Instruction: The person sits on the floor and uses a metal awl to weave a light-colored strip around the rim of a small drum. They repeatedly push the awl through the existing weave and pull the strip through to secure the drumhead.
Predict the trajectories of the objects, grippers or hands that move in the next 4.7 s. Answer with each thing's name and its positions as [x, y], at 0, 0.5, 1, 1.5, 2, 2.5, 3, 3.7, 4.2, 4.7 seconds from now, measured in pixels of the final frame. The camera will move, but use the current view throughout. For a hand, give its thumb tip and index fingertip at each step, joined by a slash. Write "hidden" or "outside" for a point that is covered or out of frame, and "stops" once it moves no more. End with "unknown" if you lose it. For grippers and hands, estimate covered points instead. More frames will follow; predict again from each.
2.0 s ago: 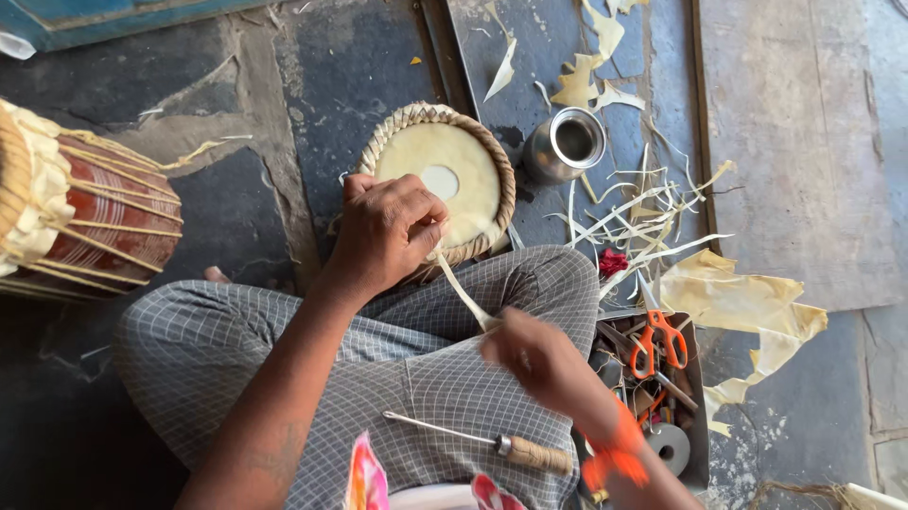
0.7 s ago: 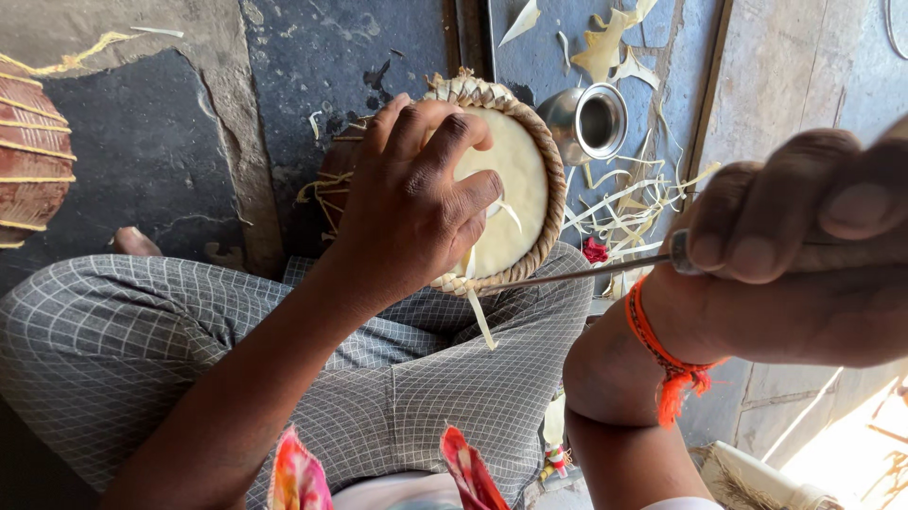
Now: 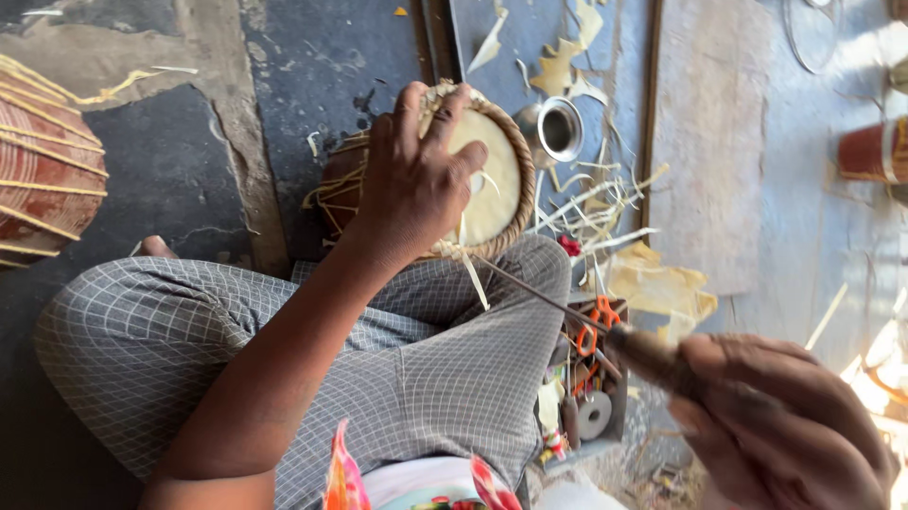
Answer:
small wooden drum with woven rim: [447, 177] [452, 169] [452, 175] [452, 174] [461, 169] [463, 166] [469, 169] [487, 186] [474, 186] [474, 190]
metal awl with wooden handle: [613, 334] [592, 366] [594, 372] [599, 343] [603, 353] [550, 371] [490, 360] [498, 378] [498, 378] [476, 367]
light-colored hide weaving strip: [474, 280] [474, 280] [474, 280] [474, 280] [474, 280] [474, 280] [474, 280] [501, 252] [485, 252] [497, 278]
left hand: [461, 166]/[461, 157] [472, 160]/[465, 154] [474, 170]/[469, 158] [465, 168]/[464, 161] [464, 169]/[467, 166] [460, 173]/[470, 164] [467, 169]/[473, 159] [502, 266]/[486, 249] [496, 259]/[470, 255] [461, 233]/[438, 237]
right hand: [672, 403]/[714, 380] [625, 453]/[606, 384] [616, 422]/[608, 369] [623, 414]/[603, 342] [619, 406]/[600, 346] [545, 421]/[551, 377] [503, 381]/[477, 346] [519, 272]/[501, 264] [500, 270]/[497, 242] [475, 392]/[455, 357]

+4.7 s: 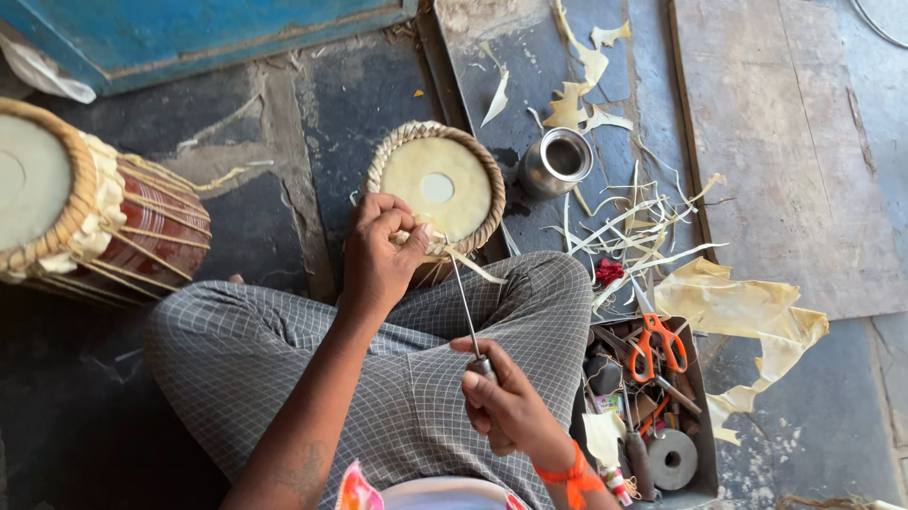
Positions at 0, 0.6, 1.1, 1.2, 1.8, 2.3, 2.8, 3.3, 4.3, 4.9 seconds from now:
small wooden drum with woven rim: [434, 194] [431, 191] [436, 192] [447, 208] [438, 178] [440, 169] [439, 205] [440, 212] [439, 174] [405, 219]
metal awl with wooden handle: [478, 358] [478, 358] [513, 339] [519, 361] [513, 434] [523, 464] stops
light-colored hide weaving strip: [470, 265] [470, 261] [482, 259] [486, 276] [473, 232] [469, 221] [432, 234] [436, 249] [456, 220] [384, 46]
left hand: [430, 228]/[414, 234] [444, 236]/[428, 238] [445, 248]/[442, 248] [459, 264]/[452, 258] [440, 234]/[439, 222] [446, 243]/[438, 231] [434, 283]/[430, 255] [431, 290]/[430, 268] [453, 239]/[443, 229] [427, 172]/[414, 178]
right hand: [469, 373]/[457, 348] [473, 367]/[453, 354] [513, 362]/[515, 347] [521, 387]/[520, 371] [498, 415]/[498, 380] [498, 241]/[495, 256] [478, 290]/[478, 285] [466, 295]/[468, 288] [521, 190]/[505, 197] [468, 232]/[453, 229]

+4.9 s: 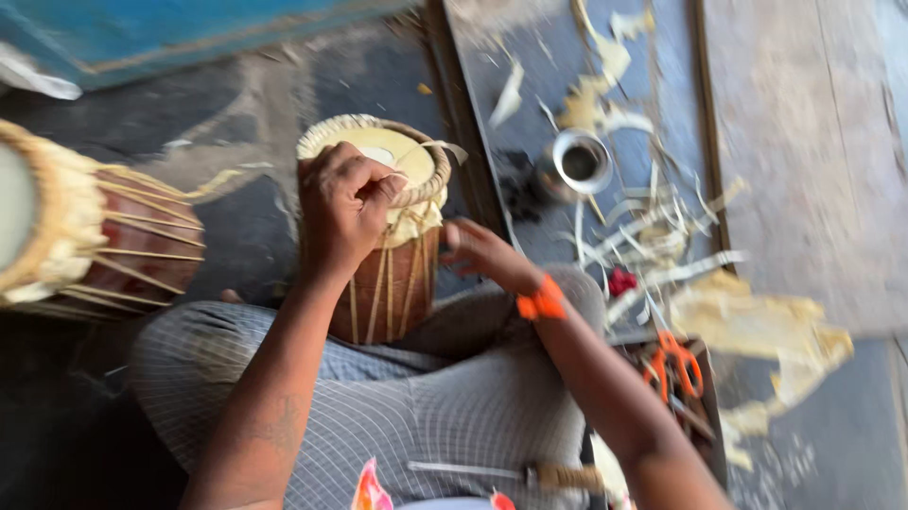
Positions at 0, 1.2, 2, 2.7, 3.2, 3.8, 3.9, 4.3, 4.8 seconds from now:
small wooden drum with woven rim: [380, 234] [350, 214] [354, 206] [351, 207] [343, 202] [345, 203] [343, 204] [337, 198] [335, 202]
metal awl with wooden handle: [522, 475] [573, 397] [467, 280] [450, 277] [445, 260] [442, 239] [438, 257] [409, 256] [409, 254]
left hand: [404, 180]/[389, 188] [377, 159]/[352, 137] [390, 173]/[361, 136] [393, 169]/[349, 132] [386, 158]/[336, 126] [368, 152]/[322, 123] [368, 151]/[322, 123] [366, 148]/[317, 122] [358, 146]/[314, 130]
right hand: [455, 234]/[440, 228] [585, 419]/[567, 368] [469, 322]/[473, 267] [447, 319]/[448, 264] [439, 301]/[445, 248] [445, 268]/[448, 224] [454, 269]/[441, 246] [435, 266]/[404, 244] [417, 266]/[405, 239]

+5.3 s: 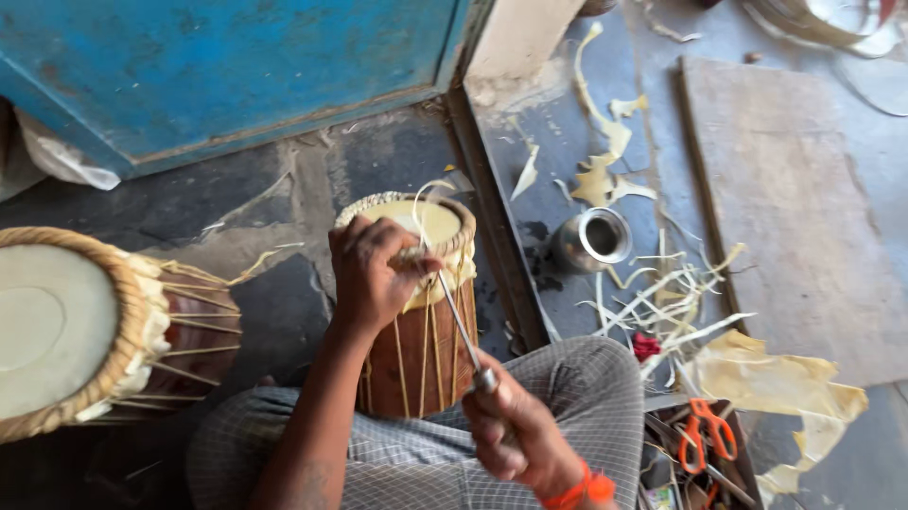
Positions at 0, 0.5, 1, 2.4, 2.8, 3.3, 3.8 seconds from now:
small wooden drum with woven rim: [411, 307] [431, 326] [439, 325] [434, 327] [434, 322] [435, 325] [442, 324]
metal awl with wooden handle: [480, 373] [487, 401] [493, 381] [485, 378] [481, 381] [483, 392] [512, 409]
light-colored hide weaving strip: [423, 195] [423, 195] [485, 274] [472, 276] [475, 274] [480, 278] [512, 301]
left hand: [446, 266]/[412, 249] [461, 310]/[431, 294] [458, 292]/[458, 287] [445, 286]/[432, 289] [453, 287]/[436, 294] [462, 293]/[451, 292] [482, 280]/[471, 273]
right hand: [503, 391]/[462, 355] [480, 440]/[491, 391] [528, 328]/[501, 320] [476, 408]/[475, 363] [467, 410]/[473, 370] [460, 407]/[477, 391] [500, 422]/[498, 397]

